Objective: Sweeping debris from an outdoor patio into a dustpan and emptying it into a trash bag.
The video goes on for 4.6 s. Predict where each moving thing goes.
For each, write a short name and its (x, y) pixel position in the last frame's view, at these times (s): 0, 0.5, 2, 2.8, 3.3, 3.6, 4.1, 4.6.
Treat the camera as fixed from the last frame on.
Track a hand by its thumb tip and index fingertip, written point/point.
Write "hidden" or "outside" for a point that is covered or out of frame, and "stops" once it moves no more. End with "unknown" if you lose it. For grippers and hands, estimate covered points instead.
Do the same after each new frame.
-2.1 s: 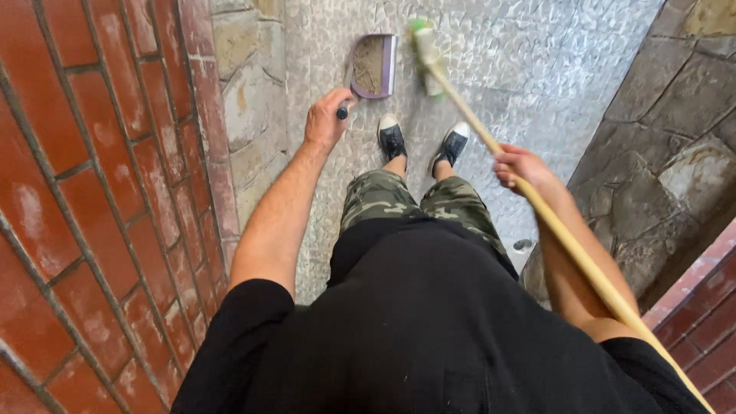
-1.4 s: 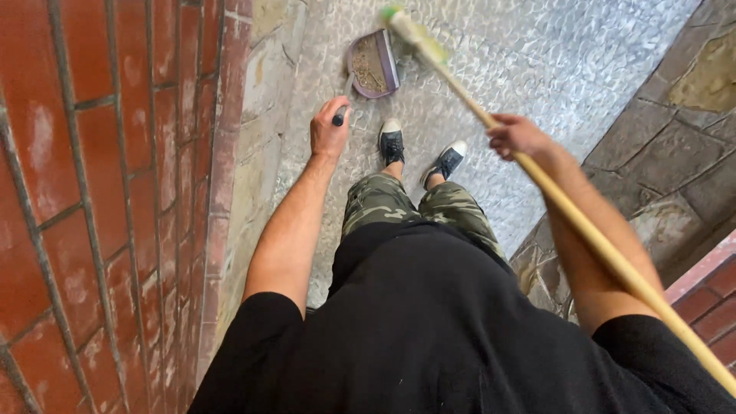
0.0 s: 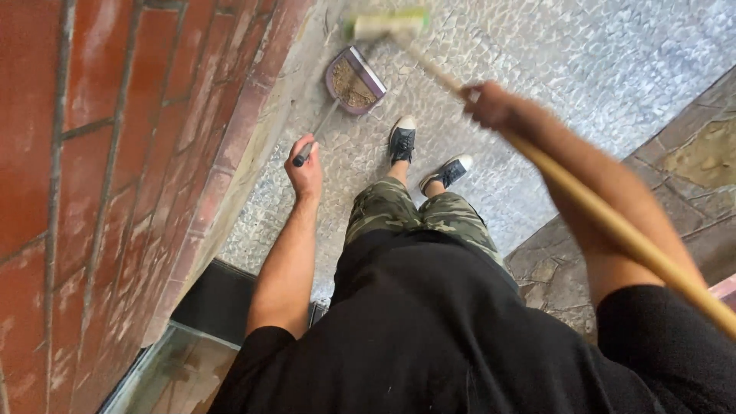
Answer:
broom with green bristles and wooden handle: (462, 93) (516, 95) (484, 241) (435, 223) (414, 278) (414, 228) (464, 245) (430, 199)
purple long-handled dustpan: (351, 84) (359, 82) (484, 140) (466, 108) (470, 108) (468, 104) (468, 97) (465, 90)
left hand: (314, 145)/(313, 140) (306, 143)/(307, 137) (454, 123)/(462, 125) (431, 94)/(438, 96) (427, 86)/(436, 84) (427, 91)/(435, 91) (420, 86)/(427, 83) (419, 79)/(426, 76)
right hand: (466, 109)/(460, 95) (522, 113)/(518, 93) (485, 250)/(481, 232) (434, 233)/(435, 217) (409, 284)/(411, 283) (410, 236)/(412, 229) (457, 252)/(466, 242) (427, 211)/(432, 197)

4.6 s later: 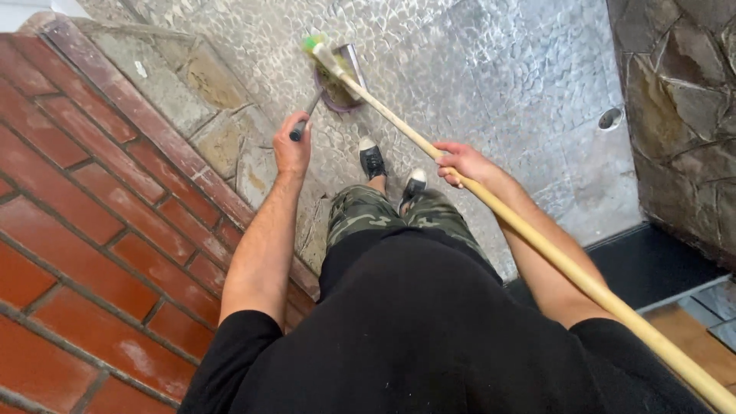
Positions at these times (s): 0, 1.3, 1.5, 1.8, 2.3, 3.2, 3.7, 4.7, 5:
broom with green bristles and wooden handle: (431, 151) outside outside outside hidden hidden hidden hidden hidden
purple long-handled dustpan: (337, 83) outside outside hidden hidden hidden hidden hidden hidden
left hand: (310, 123)/(308, 117) outside outside unknown
right hand: (438, 161)/(434, 145) outside outside outside unknown

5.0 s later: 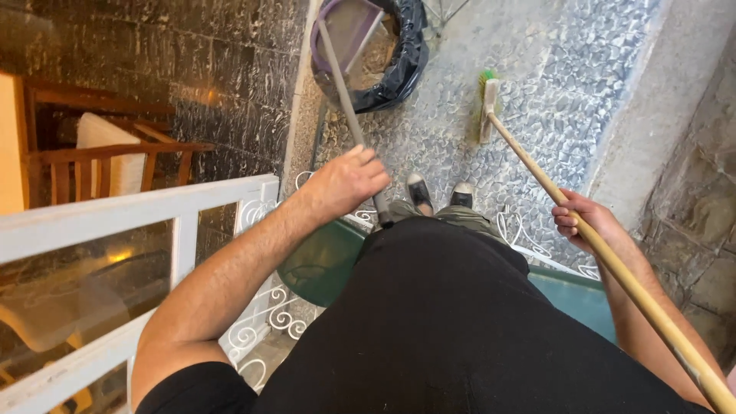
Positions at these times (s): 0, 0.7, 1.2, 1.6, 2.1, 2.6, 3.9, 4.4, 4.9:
broom with green bristles and wooden handle: (553, 192) (535, 252) (495, 299) (508, 288) (456, 216) (438, 182) (413, 176) (423, 166) (428, 154)
purple long-handled dustpan: (344, 32) outside (511, 151) (412, 153) (342, 75) (310, 52) (304, 66) (303, 41) (305, 52)
left hand: (376, 179)/(375, 184) (259, 40)/(266, 37) (409, 110)/(403, 112) (339, 134)/(328, 133) (376, 131)/(350, 138) (305, 56)/(291, 77) (297, 29)/(288, 53) (277, 7)/(275, 35) (273, 5)/(271, 35)
right hand: (560, 206)/(554, 187) (530, 291)/(538, 264) (482, 343)/(494, 324) (514, 405)/(509, 363) (470, 279)/(468, 249) (448, 224)/(445, 195) (423, 213)/(422, 187) (435, 211)/(438, 184) (441, 200)/(443, 175)

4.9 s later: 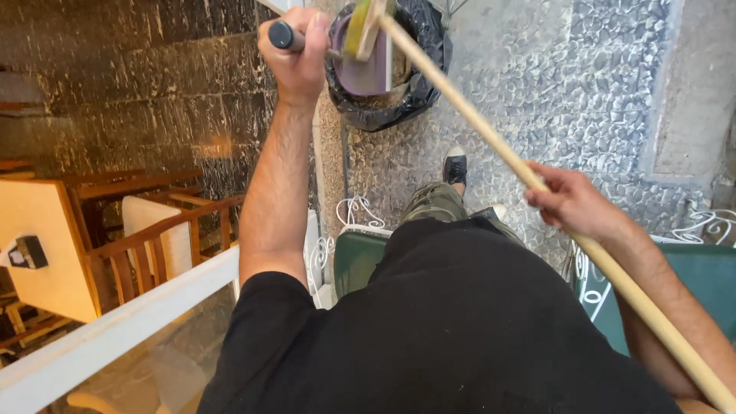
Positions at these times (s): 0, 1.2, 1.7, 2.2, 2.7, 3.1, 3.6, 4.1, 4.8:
broom with green bristles and wooden handle: (500, 147) (506, 148) (503, 144) (508, 155) (507, 171) (517, 177) (643, 193) (684, 145) (613, 29)
purple long-handled dustpan: (359, 62) (345, 57) (343, 57) (336, 31) (352, 62) (368, 78) (416, 93) (520, 96) (493, 77)
left hand: (321, 17)/(319, 51) (324, 24)/(319, 55) (319, 30)/(317, 62) (361, 70)/(355, 100) (471, 196)/(462, 185) (460, 171)/(426, 179) (227, 106)/(227, 140) (516, 75)/(514, 73) (593, 64)/(590, 50)
right hand: (529, 196)/(521, 167) (539, 202)/(527, 169) (537, 191)/(524, 159) (540, 204)/(526, 171) (539, 221)/(527, 186) (547, 226)/(538, 188) (685, 293)/(677, 238) (732, 165)/(716, 166) (589, 26)/(587, 13)

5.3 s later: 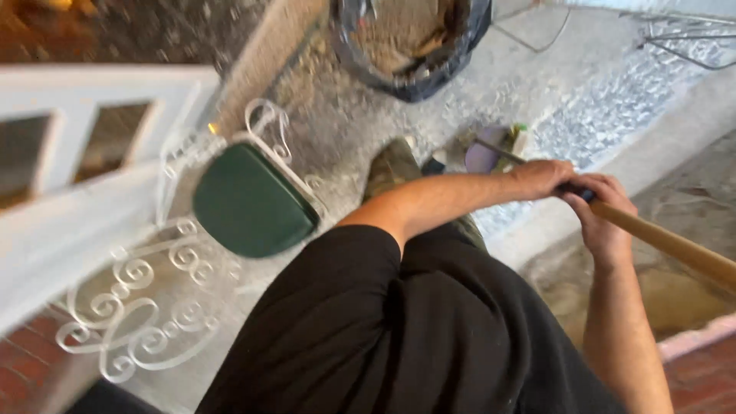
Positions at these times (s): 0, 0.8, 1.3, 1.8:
broom with green bristles and wooden handle: (587, 202) (588, 159) (570, 149) (565, 156)
purple long-handled dustpan: (489, 151) (477, 92) (453, 90) (457, 93)
left hand: (572, 199)/(578, 191) (351, 53)/(353, 55) (361, 56)/(355, 67) (353, 48)/(346, 51)
right hand: (567, 193)/(572, 180) (575, 154)/(579, 145) (556, 145)/(560, 132) (554, 152)/(555, 142)

